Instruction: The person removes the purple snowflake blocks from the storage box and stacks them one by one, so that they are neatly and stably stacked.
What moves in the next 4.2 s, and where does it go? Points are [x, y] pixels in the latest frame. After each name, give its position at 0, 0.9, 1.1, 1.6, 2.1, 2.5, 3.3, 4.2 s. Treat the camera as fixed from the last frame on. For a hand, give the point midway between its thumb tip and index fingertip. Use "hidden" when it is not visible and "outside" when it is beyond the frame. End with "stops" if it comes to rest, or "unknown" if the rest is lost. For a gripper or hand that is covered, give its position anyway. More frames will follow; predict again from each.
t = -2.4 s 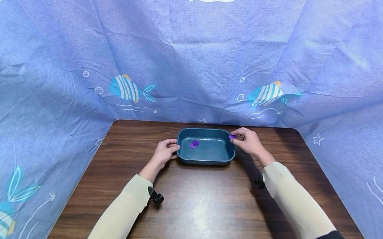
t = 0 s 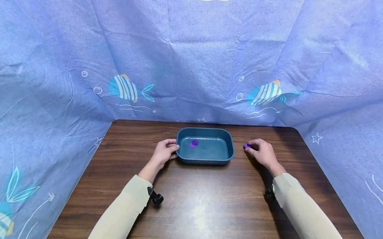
right hand: [249, 147] [233, 133] [224, 133] [206, 139] [196, 144] stops

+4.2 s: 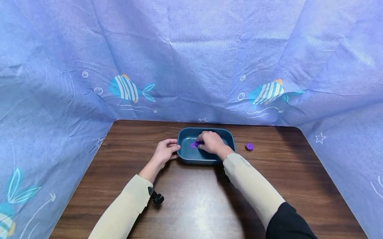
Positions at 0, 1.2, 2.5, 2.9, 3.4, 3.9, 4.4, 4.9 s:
purple snowflake block: [197, 144] [214, 137] [247, 140] [250, 143] [250, 145] stops
right hand: [197, 144] [212, 138] [248, 140] [250, 144] [251, 145] [252, 147] [252, 147] [252, 141]

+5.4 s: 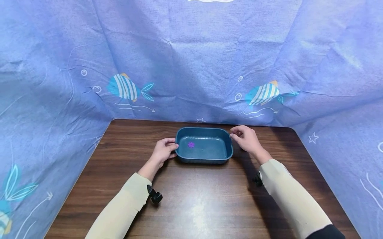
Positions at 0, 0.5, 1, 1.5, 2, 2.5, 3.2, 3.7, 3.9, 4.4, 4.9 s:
purple snowflake block: [191, 145] [191, 145] [191, 145] [191, 145] [191, 144] [192, 144] [192, 144] [191, 144] [192, 144] [200, 139] [207, 136]
right hand: [231, 133] [209, 135] [195, 142] [191, 144] [190, 145] [190, 146] [190, 146] [190, 145] [191, 145] [199, 141] [206, 137]

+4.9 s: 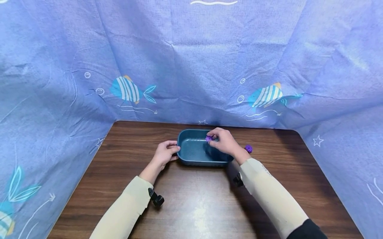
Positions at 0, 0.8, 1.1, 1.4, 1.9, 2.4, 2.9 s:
purple snowflake block: [209, 139] [228, 140] [234, 140] [239, 141] [247, 143] [249, 146] [248, 147]
right hand: [208, 139] [227, 140] [235, 141] [239, 142] [248, 145] [252, 148] [251, 149]

